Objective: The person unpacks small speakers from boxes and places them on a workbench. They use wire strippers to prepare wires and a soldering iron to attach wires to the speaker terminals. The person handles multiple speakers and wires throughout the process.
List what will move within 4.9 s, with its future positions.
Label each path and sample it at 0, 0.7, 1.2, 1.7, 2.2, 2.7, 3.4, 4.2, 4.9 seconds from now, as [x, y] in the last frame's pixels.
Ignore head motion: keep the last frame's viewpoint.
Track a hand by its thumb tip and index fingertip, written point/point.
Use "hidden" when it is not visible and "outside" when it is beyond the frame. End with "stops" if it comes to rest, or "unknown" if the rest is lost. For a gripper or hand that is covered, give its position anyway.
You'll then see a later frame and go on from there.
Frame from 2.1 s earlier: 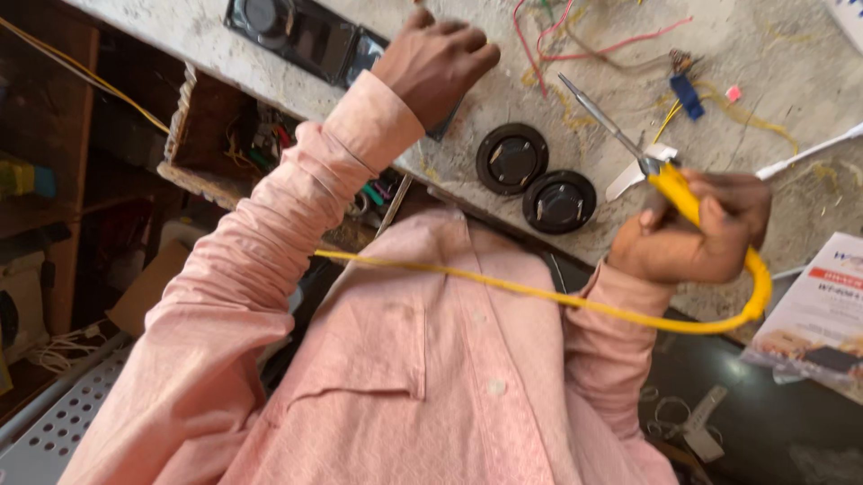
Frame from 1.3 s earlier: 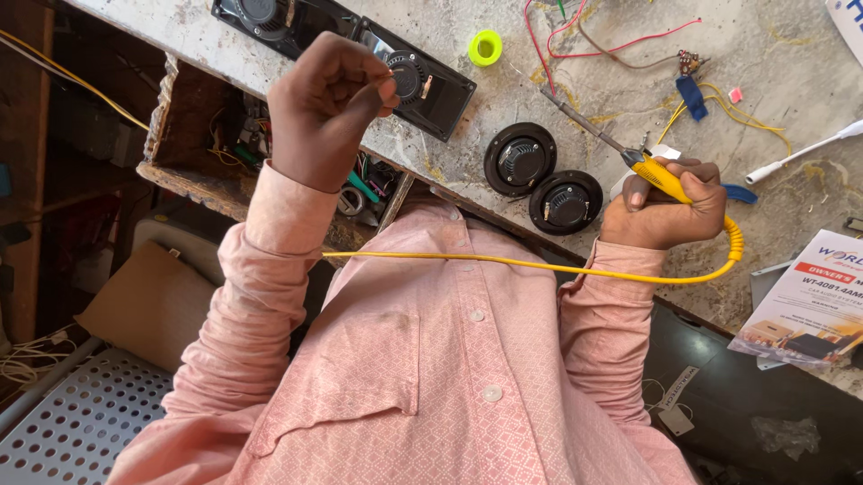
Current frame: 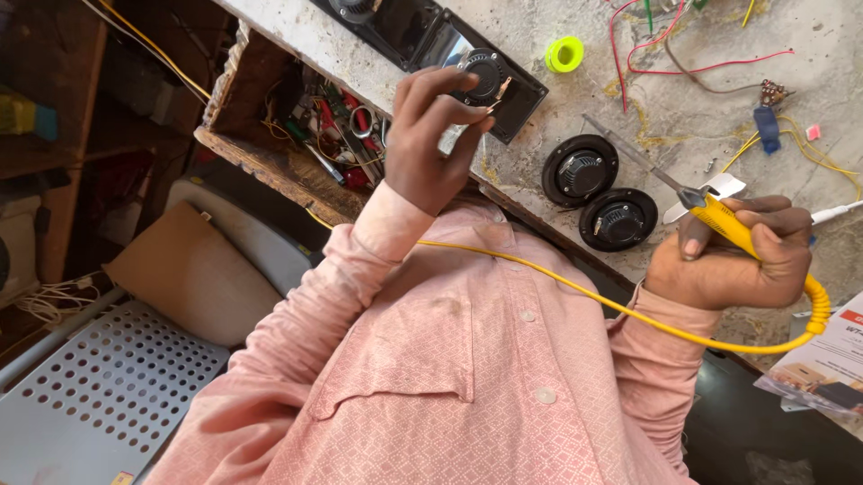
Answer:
yellow soldering iron: [712, 213] [659, 183] [644, 174] [619, 169] [593, 173] [693, 205] [686, 203] [684, 195] [713, 237]
left hand: [486, 119]/[474, 116] [495, 122]/[490, 124] [492, 123]/[489, 121] [491, 118]/[488, 115] [490, 108]/[484, 104] [488, 105]/[482, 104] [486, 107]/[481, 106] [490, 111]/[481, 111] outside
right hand: [774, 227]/[757, 230] [719, 197]/[704, 200] [697, 182]/[687, 183] [655, 178]/[651, 177] [622, 182]/[619, 185] [738, 226]/[728, 221] [722, 221]/[717, 219] [722, 212]/[719, 210] [763, 269]/[748, 264]

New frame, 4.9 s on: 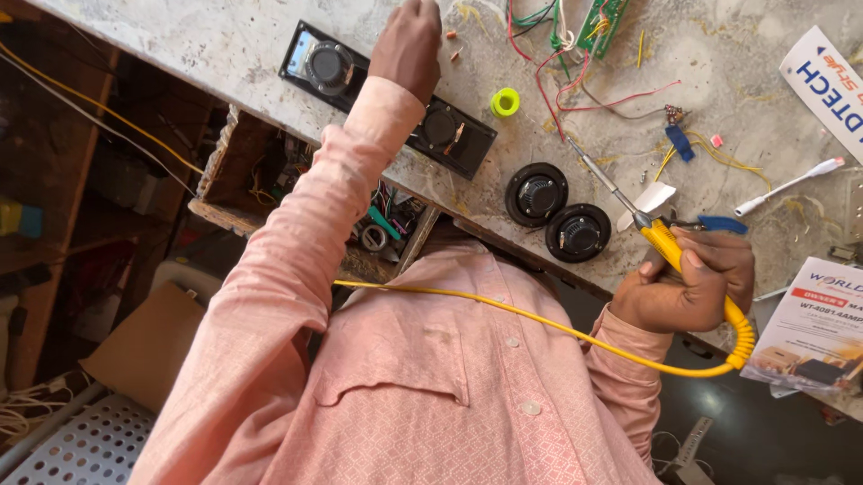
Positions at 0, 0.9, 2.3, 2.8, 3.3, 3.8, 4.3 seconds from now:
yellow soldering iron: [658, 236] [545, 153] [444, 109] [427, 121] [607, 182] [618, 209] [615, 208]
left hand: [430, 32]/[434, 15] [363, 109]/[349, 104] [361, 103]/[348, 96] [356, 97]/[346, 95] [352, 101]/[342, 99] [342, 104]/[336, 102] [341, 106]/[333, 106]
right hand: [704, 255]/[692, 254] [593, 163]/[583, 167] [468, 117]/[476, 112] [455, 131]/[455, 128] [637, 190]/[632, 190] [646, 222]/[641, 219] [640, 218]/[638, 215]

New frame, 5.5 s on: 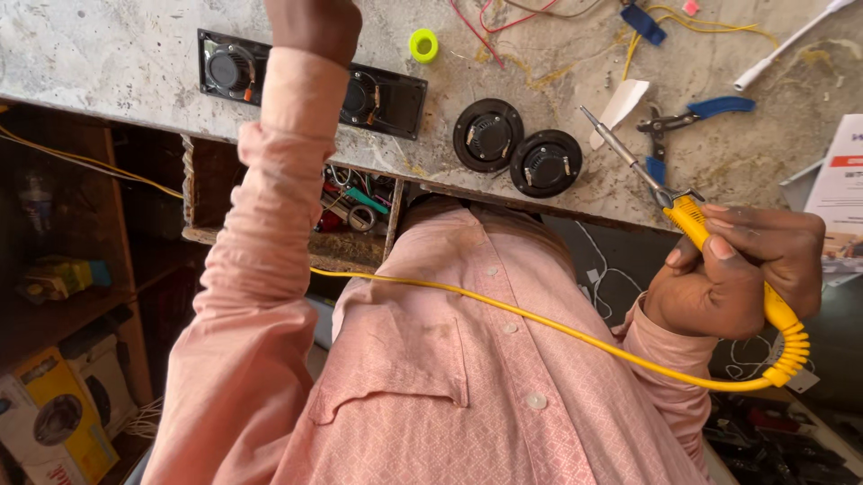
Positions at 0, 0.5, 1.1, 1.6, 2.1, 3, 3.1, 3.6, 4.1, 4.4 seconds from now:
yellow soldering iron: [688, 217] [702, 287] [748, 314] [756, 274] [697, 280] [559, 256] [556, 249] [548, 237] [531, 244] [521, 231]
right hand: [727, 241]/[719, 236] [742, 322]/[730, 311] [792, 334]/[773, 320] [803, 305]/[796, 293] [742, 300]/[736, 297] [581, 272]/[583, 270] [574, 262]/[576, 260] [559, 250]/[564, 248] [535, 254]/[539, 251] [526, 236]/[532, 243]

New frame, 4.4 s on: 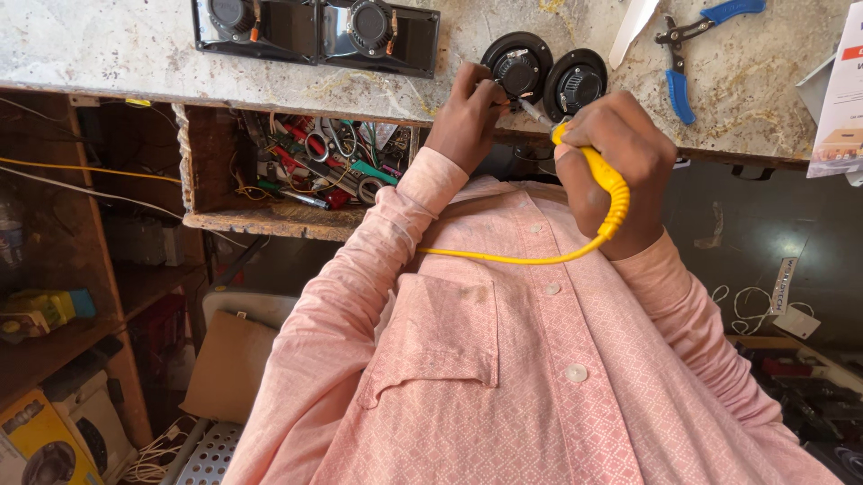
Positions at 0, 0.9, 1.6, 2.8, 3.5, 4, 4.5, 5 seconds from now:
yellow soldering iron: [564, 137] [569, 160] [609, 162] [567, 43] [606, 48] [677, 61] [676, 127] [662, 164]
left hand: [503, 108]/[497, 100] [499, 104]/[496, 98] [500, 108]/[496, 102] [506, 106]/[505, 92] [512, 77]/[491, 49] outside outside [517, 115]/[533, 100]
right hand: [570, 141]/[578, 148] [578, 174]/[580, 168] [613, 174]/[621, 167] [585, 52]/[586, 45] [627, 67]/[627, 58] [692, 101]/[689, 93] [689, 160]/[686, 151] [673, 196]/[677, 184]

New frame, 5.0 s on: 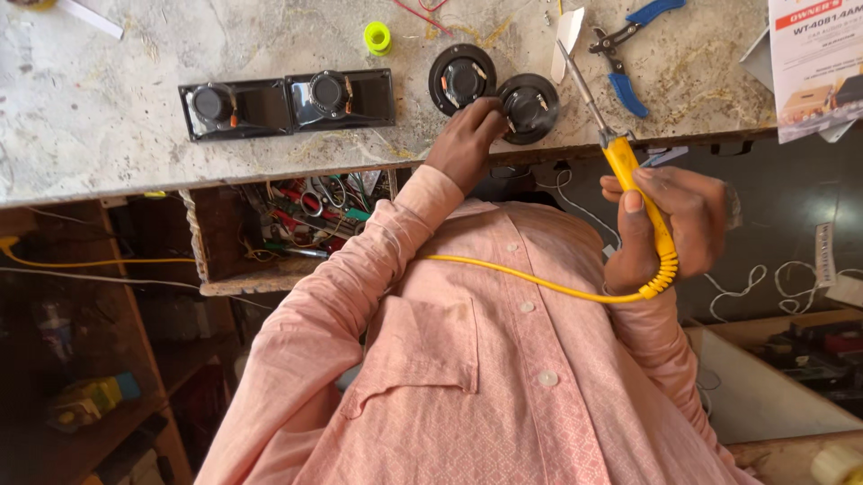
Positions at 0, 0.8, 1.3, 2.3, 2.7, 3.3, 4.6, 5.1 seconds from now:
yellow soldering iron: [620, 158] [595, 212] [586, 203] [579, 212] [591, 213] [598, 216] [531, 178] [531, 178]
round black speaker: [527, 109] [525, 110] [524, 114] [530, 114] [529, 112] [522, 111] [540, 122] hidden
left hand: [491, 139]/[502, 122] [504, 142]/[506, 133] [503, 144]/[506, 132] [507, 148]/[508, 140] [505, 145]/[506, 138] [497, 144]/[500, 136] [500, 112]/[506, 106] unknown
right hand: [637, 186]/[640, 174] [611, 235]/[610, 227] [601, 224]/[600, 215] [582, 242]/[586, 229] [594, 242]/[596, 234] [606, 246]/[611, 244] [578, 186]/[553, 184] [498, 248]/[483, 225]

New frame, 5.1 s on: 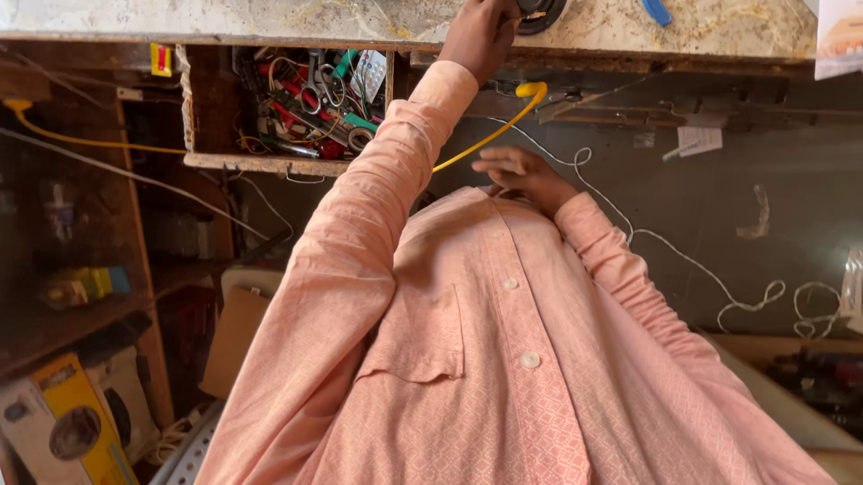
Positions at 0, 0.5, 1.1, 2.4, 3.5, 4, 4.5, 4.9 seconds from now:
wooden tool drawer: [286, 108] [286, 108] [286, 108] [286, 108] [289, 129] [275, 78] [349, 78] hidden
twisted red and white wire: hidden hidden hidden hidden [441, 228] [443, 216] [443, 208] [401, 195]
round black speaker: hidden hidden outside hidden hidden hidden [641, 10] hidden
small orange capacitor: hidden hidden [553, 9] hidden hidden hidden [643, 13] hidden
right hand: [484, 163]/[476, 147] [577, 206]/[572, 195] [603, 86]/[598, 75] [419, 114]/[414, 120] [431, 229]/[442, 232] [479, 275]/[493, 282] [495, 285]/[503, 288] [445, 237]/[457, 238]

